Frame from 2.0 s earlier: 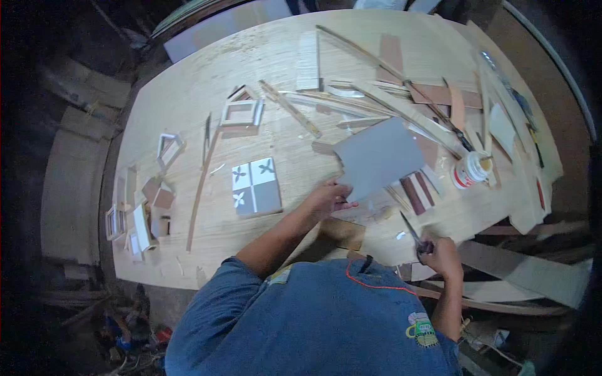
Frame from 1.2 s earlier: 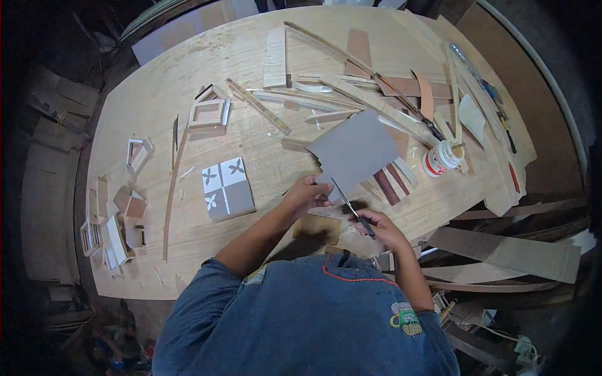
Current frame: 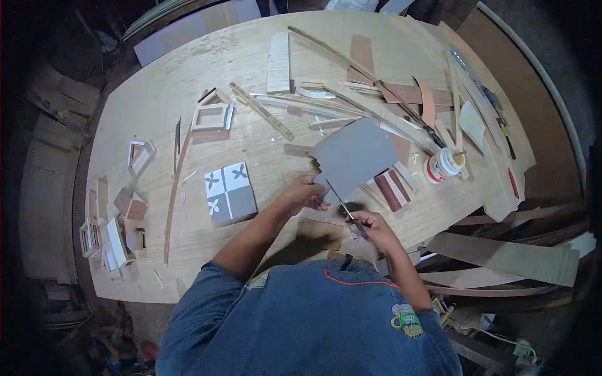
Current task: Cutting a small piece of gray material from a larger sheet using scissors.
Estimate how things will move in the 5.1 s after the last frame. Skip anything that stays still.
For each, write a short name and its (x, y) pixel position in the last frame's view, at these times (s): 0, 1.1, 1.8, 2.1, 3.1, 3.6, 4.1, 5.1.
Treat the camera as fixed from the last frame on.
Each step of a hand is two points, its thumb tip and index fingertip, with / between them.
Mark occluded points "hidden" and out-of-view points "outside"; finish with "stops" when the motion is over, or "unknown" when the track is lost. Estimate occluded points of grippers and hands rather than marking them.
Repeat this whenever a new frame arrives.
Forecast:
black-handled scissors: (350, 214) (348, 212) (355, 192) (348, 201) (364, 193) (345, 221) (329, 228) (328, 228)
small gray piece: hidden (327, 196) (345, 218) (344, 231) (347, 230) (311, 220) (303, 253) (290, 251)
left hand: (327, 189)/(325, 192) (326, 196)/(327, 197) (340, 218)/(341, 220) (344, 225)/(345, 230) (342, 229)/(343, 231) (302, 221)/(311, 217) (294, 252)/(307, 248) (274, 260)/(283, 259)
right hand: (349, 230)/(347, 221) (350, 225)/(347, 222) (354, 215)/(356, 199) (358, 222)/(352, 205) (359, 213)/(361, 197) (336, 236)/(337, 226) (311, 249)/(321, 229) (305, 243)/(319, 226)

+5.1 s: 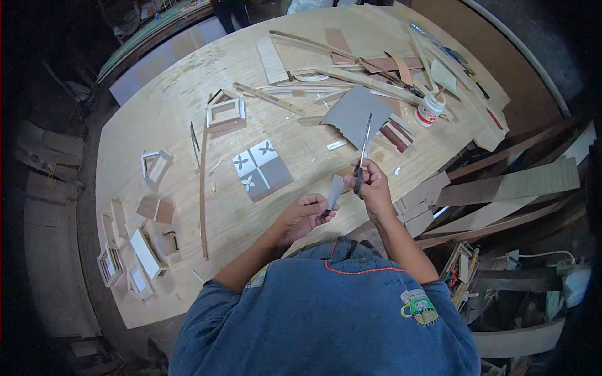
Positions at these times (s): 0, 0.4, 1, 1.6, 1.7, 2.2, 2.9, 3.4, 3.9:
black-handled scissors: (361, 162) (352, 164) (349, 211) (335, 215) (335, 215) (334, 213) stops
small gray piece: (335, 192) (331, 189) (316, 183) (315, 191) (314, 192) stops
left hand: (323, 203)/(329, 204) (320, 200)/(326, 200) (307, 190)/(311, 192) (306, 194)/(307, 198) (306, 195)/(306, 198) (308, 195)/(308, 196) stops
right hand: (346, 180)/(353, 164) (340, 181)/(344, 165) (349, 222)/(346, 216) (336, 231)/(333, 224) (335, 231)/(333, 225) (334, 229)/(333, 225) (331, 227)/(331, 223) stops

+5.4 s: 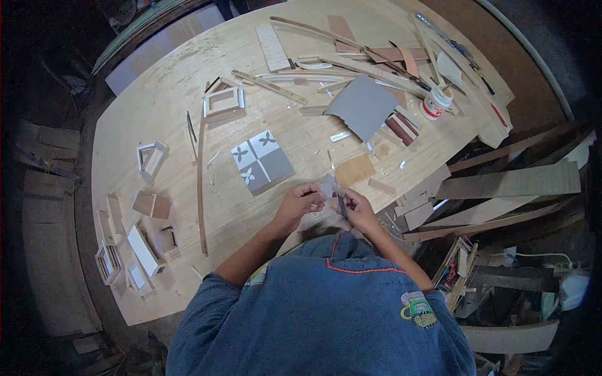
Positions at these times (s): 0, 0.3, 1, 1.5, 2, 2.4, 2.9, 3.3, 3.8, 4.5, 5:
black-handled scissors: (338, 188) (345, 179) (358, 174) (355, 172) (346, 212) (340, 210) (338, 207) (337, 204) (343, 194) (358, 176) (351, 177)
left hand: (321, 195)/(322, 194) (327, 200)/(328, 200) (327, 190)/(328, 190) (331, 194)/(334, 192) (317, 188)/(319, 187) (318, 192)/(318, 192) (318, 189)/(319, 186) (319, 188)/(321, 188) (318, 188)/(321, 188) (325, 189)/(326, 181) (330, 187)/(330, 186)
right hand: (332, 207)/(333, 196) (335, 198)/(338, 184) (343, 190)/(348, 176) (341, 191)/(346, 177) (344, 224)/(343, 214) (339, 228)/(338, 216) (337, 225)/(336, 218) (335, 224)/(334, 216) (336, 214)/(338, 205) (351, 195)/(353, 181) (345, 197)/(347, 184)

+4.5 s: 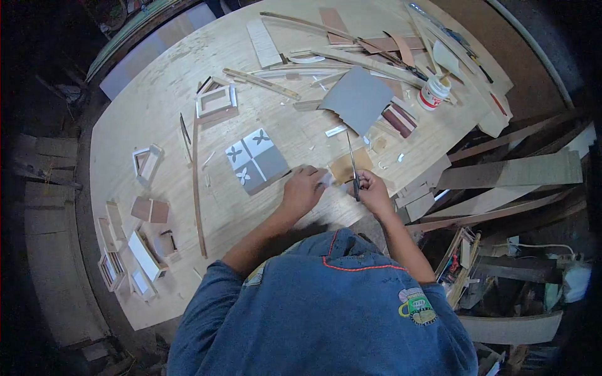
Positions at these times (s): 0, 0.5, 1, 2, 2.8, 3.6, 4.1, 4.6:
black-handled scissors: (355, 171) (348, 172) (345, 172) (346, 175) (350, 173) (348, 171) (340, 168) (344, 192)
small gray piece: (325, 179) (335, 187) (334, 189) (334, 191) (338, 190) (339, 190) (343, 191) (329, 156)
left hand: (321, 186)/(322, 177) (327, 183)/(327, 181) (329, 187)/(332, 187) (330, 194)/(339, 188) (333, 190)/(338, 185) (334, 186)/(335, 185) (337, 199)/(337, 200) (325, 160)/(329, 161)
right hand: (348, 191)/(350, 176) (342, 193)/(344, 179) (341, 191)/(344, 178) (339, 196)/(342, 179) (340, 193)/(345, 177) (343, 192)/(344, 175) (345, 191)/(343, 175) (338, 211)/(342, 193)

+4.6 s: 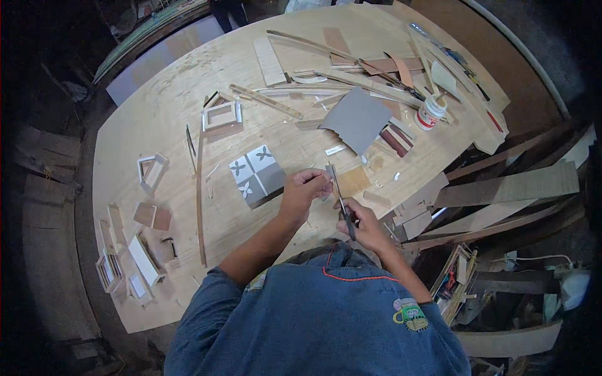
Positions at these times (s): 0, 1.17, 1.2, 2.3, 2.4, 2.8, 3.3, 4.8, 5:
small gray piece: (329, 173) (336, 181) (335, 181) (337, 182) (339, 182) (338, 182) (344, 179) (339, 189) (338, 189)
left hand: (325, 176)/(329, 178) (332, 182)/(334, 181) (332, 181)/(334, 181) (336, 186)/(338, 186) (335, 185)/(337, 185) (334, 183)/(338, 182) (340, 180)/(343, 180) (334, 188)/(338, 187) (332, 189)/(336, 188)

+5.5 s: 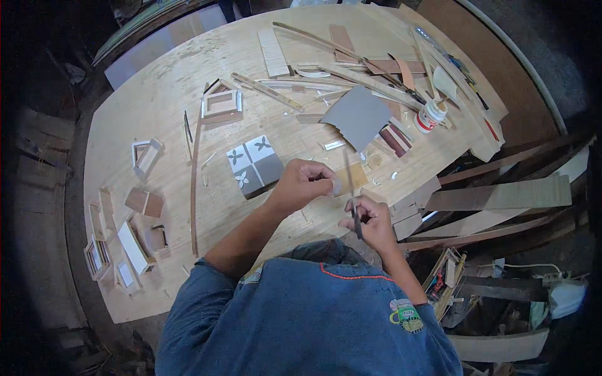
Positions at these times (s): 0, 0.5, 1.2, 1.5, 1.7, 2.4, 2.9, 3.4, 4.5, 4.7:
black-handled scissors: (353, 199) (372, 172) (372, 173) (367, 172) (367, 171) (344, 198) stops
right hand: (340, 223)/(349, 211) (350, 195)/(358, 180) (351, 196)/(357, 179) (348, 194)/(356, 178) (348, 193)/(357, 177) (334, 223)/(341, 208) (336, 225)/(340, 209) (334, 225)/(342, 211) (329, 221)/(341, 207) (328, 222)/(341, 207)

